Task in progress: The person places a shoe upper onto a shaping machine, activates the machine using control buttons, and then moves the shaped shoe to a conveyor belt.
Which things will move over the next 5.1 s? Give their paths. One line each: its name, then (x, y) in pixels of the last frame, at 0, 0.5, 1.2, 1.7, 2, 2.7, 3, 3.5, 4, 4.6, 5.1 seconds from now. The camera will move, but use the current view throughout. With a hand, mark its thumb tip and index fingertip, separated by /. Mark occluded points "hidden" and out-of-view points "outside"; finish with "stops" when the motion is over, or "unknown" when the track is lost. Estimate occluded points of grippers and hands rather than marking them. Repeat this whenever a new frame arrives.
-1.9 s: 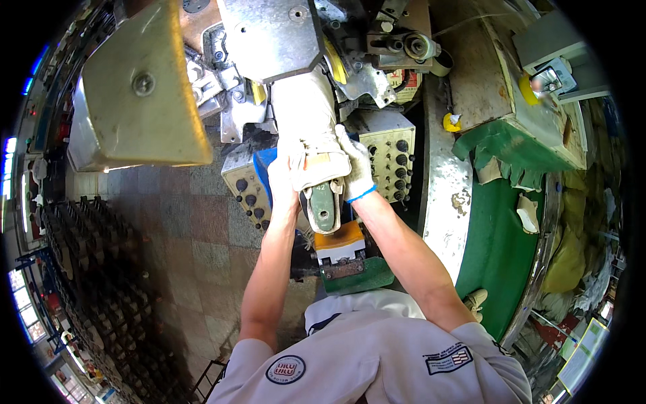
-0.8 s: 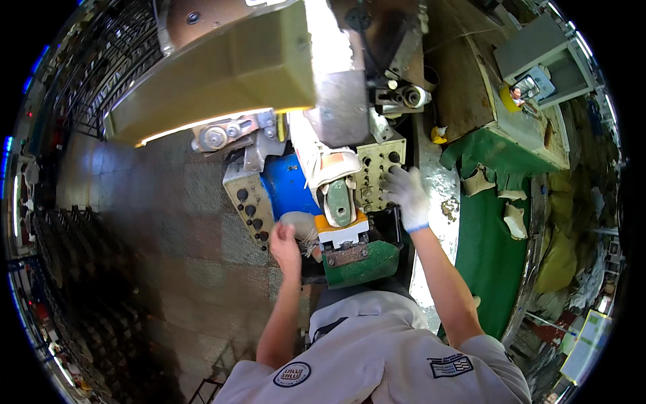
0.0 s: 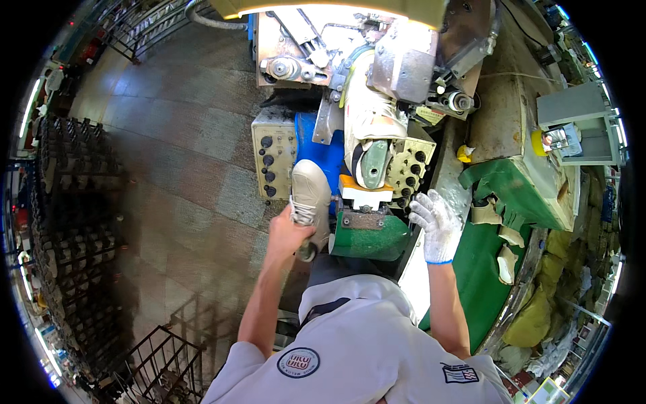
beige lace-up shoe on a green last: (309, 207) (465, 217) (453, 312) (454, 317) stops
beige lace-up shoe on a green last: hidden hidden hidden (495, 225) (498, 236) (420, 158) (399, 109) (389, 103) (381, 106) (375, 108) (374, 113)
left hand: (313, 227)/(304, 209) (395, 194)/(380, 160) (279, 170)/(272, 168) (326, 175)/(319, 180) (349, 178)/(338, 175) (350, 120)/(347, 112) (339, 96)/(330, 76) (340, 111)/(348, 111) (336, 113)/(355, 123) (337, 116)/(354, 124) (330, 122)/(342, 131)
right hand: (439, 204)/(430, 193) (458, 214)/(448, 194) (467, 277)/(464, 283) (480, 213)/(479, 224) (482, 233)/(471, 218) (414, 147)/(398, 135) (399, 105)/(387, 93) (389, 108)/(380, 101) (386, 112)/(376, 110) (385, 115)/(372, 117) (389, 118)/(374, 121)

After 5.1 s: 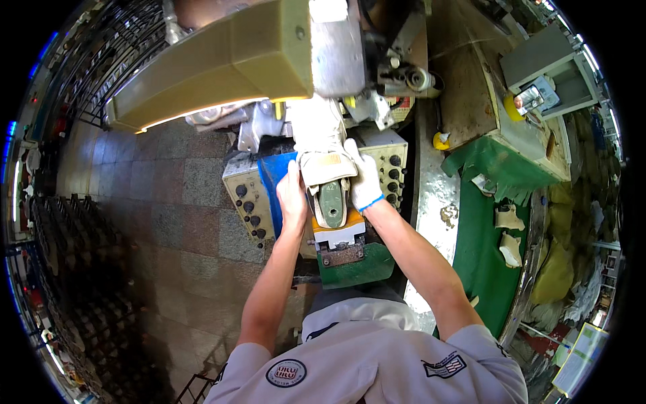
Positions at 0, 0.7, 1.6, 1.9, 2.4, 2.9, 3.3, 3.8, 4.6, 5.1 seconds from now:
beige lace-up shoe on a green last: hidden hidden hidden hidden (312, 214) (293, 259) (374, 278) (467, 283) (466, 301) (466, 301)
beige lace-up shoe on a green last: (510, 250) (510, 250) (510, 250) (510, 250) (510, 250) (510, 250) (510, 250) (510, 250) (509, 269) (468, 248)
left hand: (291, 166)/(307, 168) (303, 164)/(325, 160) (298, 161)/(321, 161) (302, 167)/(317, 161) (322, 224)/(304, 211) (294, 250)/(275, 238) (358, 247)/(349, 219) (430, 234)/(425, 222) (420, 263)/(413, 253) (455, 217)/(449, 211)
right hand: (348, 144)/(335, 150) (344, 143)/(334, 141) (341, 148)/(332, 145) (344, 148)/(333, 147) (427, 201)/(416, 193) (434, 212)/(423, 199) (412, 261)/(370, 215) (478, 260)/(471, 266) (501, 262)/(496, 270) (456, 251)/(448, 240)

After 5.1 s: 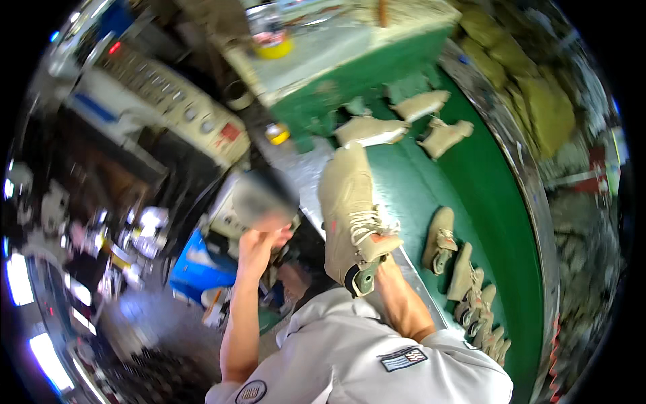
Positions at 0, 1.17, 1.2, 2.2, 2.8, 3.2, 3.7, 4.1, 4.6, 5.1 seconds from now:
beige lace-up shoe on a green last: (214, 299) (214, 299) (214, 299) (214, 299) (233, 292) (224, 313) (203, 314) (415, 236) (425, 234) (425, 234)
beige lace-up shoe on a green last: (355, 217) (147, 280) (147, 280) (151, 278) (154, 286) (154, 286) (154, 286) (163, 273) (214, 297) (214, 297)
beige lace-up shoe on a green last: (370, 131) (370, 131) (370, 131) (370, 131) (370, 131) (370, 131) (370, 131) (370, 131) (383, 153) (299, 199)
left hand: (276, 227)/(279, 219) (168, 277)/(171, 266) (169, 276)/(172, 266) (169, 275)/(182, 262) (236, 294)/(235, 298) (224, 316)/(221, 316) (176, 315)/(181, 304) (173, 275)/(156, 277) (194, 331)/(197, 333) (185, 278)/(186, 272)
right hand: (368, 216)/(350, 214) (169, 248)/(169, 248) (170, 247)/(170, 247) (179, 237)/(181, 242) (267, 240)/(268, 234) (253, 246)/(255, 238) (177, 299)/(169, 273) (402, 204)/(410, 200) (375, 147)/(389, 156) (330, 199)/(307, 191)

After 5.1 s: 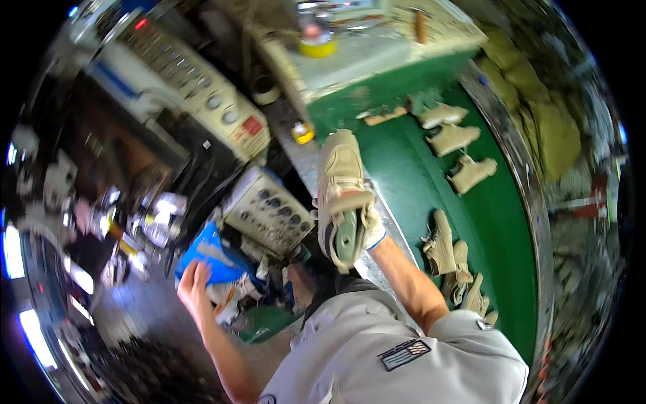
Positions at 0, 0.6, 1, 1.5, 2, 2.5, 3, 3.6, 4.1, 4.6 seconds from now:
beige lace-up shoe on a green last: (224, 295) (224, 295) (224, 295) (224, 295) (224, 295) (237, 291) (210, 336) (366, 267) (468, 264) (483, 256)
beige lace-up shoe on a green last: (343, 197) (187, 272) (162, 263) (165, 263) (167, 270) stops
beige lace-up shoe on a green last: (471, 174) (471, 174) (471, 174) (471, 174) (471, 174) (471, 174) (471, 174) (471, 174) (471, 174) (482, 190)
left hand: (201, 267)/(200, 261) (181, 268)/(177, 260) (168, 267)/(164, 257) (176, 261)/(188, 251) (205, 285)/(211, 279) (240, 287)/(240, 288) (211, 337)/(205, 332) (297, 264)/(294, 254) (343, 246)/(336, 241) (348, 255)/(341, 251)
right hand: (365, 201)/(340, 191) (205, 247)/(203, 237) (182, 236)/(181, 234) (185, 231)/(185, 234) (229, 220)/(226, 218) (286, 234)/(286, 226) (247, 270)/(247, 251) (364, 239)/(360, 223) (473, 238)/(479, 243) (470, 191)/(472, 194)

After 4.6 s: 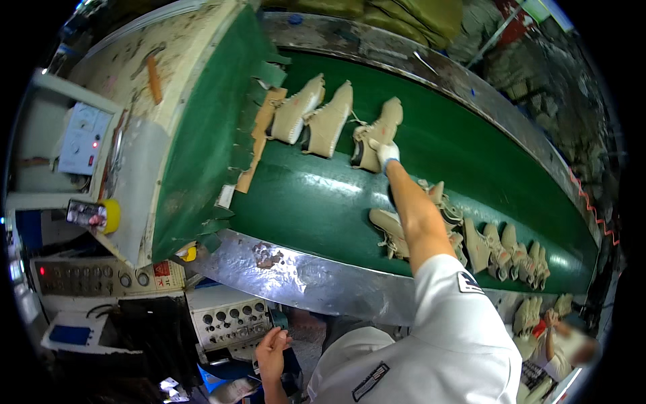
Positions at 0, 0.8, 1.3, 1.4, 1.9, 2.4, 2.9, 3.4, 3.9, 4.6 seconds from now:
beige lace-up shoe on a green last: (234, 390) hidden hidden hidden hidden hidden (263, 346) (263, 362) outside (351, 235)
beige lace-up shoe on a green last: (376, 136) outside outside outside outside outside outside outside outside outside
left hand: (282, 334)/(280, 329) (204, 390)/(207, 384) outside outside outside/(201, 392) (209, 399)/(211, 388) (272, 358)/(273, 354) (277, 377)/(268, 372) outside outside/(199, 403)
right hand: (370, 140)/(377, 137) (213, 383)/(212, 372) (185, 400)/(183, 393) (183, 398)/(182, 393) (187, 391)/(186, 386) (192, 385)/(193, 379) (221, 368)/(220, 360) (216, 381)/(216, 372) outside (318, 262)/(317, 272)

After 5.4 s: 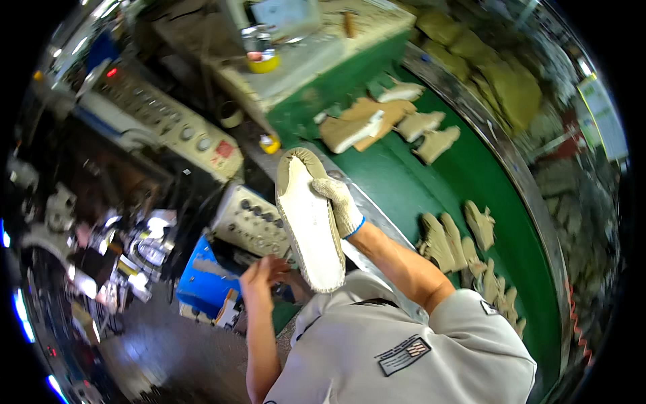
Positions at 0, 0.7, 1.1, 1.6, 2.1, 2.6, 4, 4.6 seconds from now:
beige lace-up shoe on a green last: (310, 219) (446, 211) (432, 203) (414, 192) (414, 192) (414, 192) (414, 192) (426, 205)
beige lace-up shoe on a green last: (436, 144) (436, 144) (436, 146) (382, 181) (204, 263) (155, 275) (169, 273) (167, 280)
left hand: (262, 260)/(271, 259) (235, 291)/(224, 296) (231, 290)/(223, 296) (246, 267)/(245, 266) (195, 263)/(195, 258) (153, 284)/(147, 280) (170, 283)/(175, 273) (176, 289)/(162, 294)
right hand: (315, 184)/(299, 180) (431, 190)/(442, 194) (427, 152)/(432, 155) (390, 186)/(375, 182) (223, 239)/(218, 237) (167, 249)/(169, 247) (178, 239)/(184, 249) (398, 185)/(395, 187)

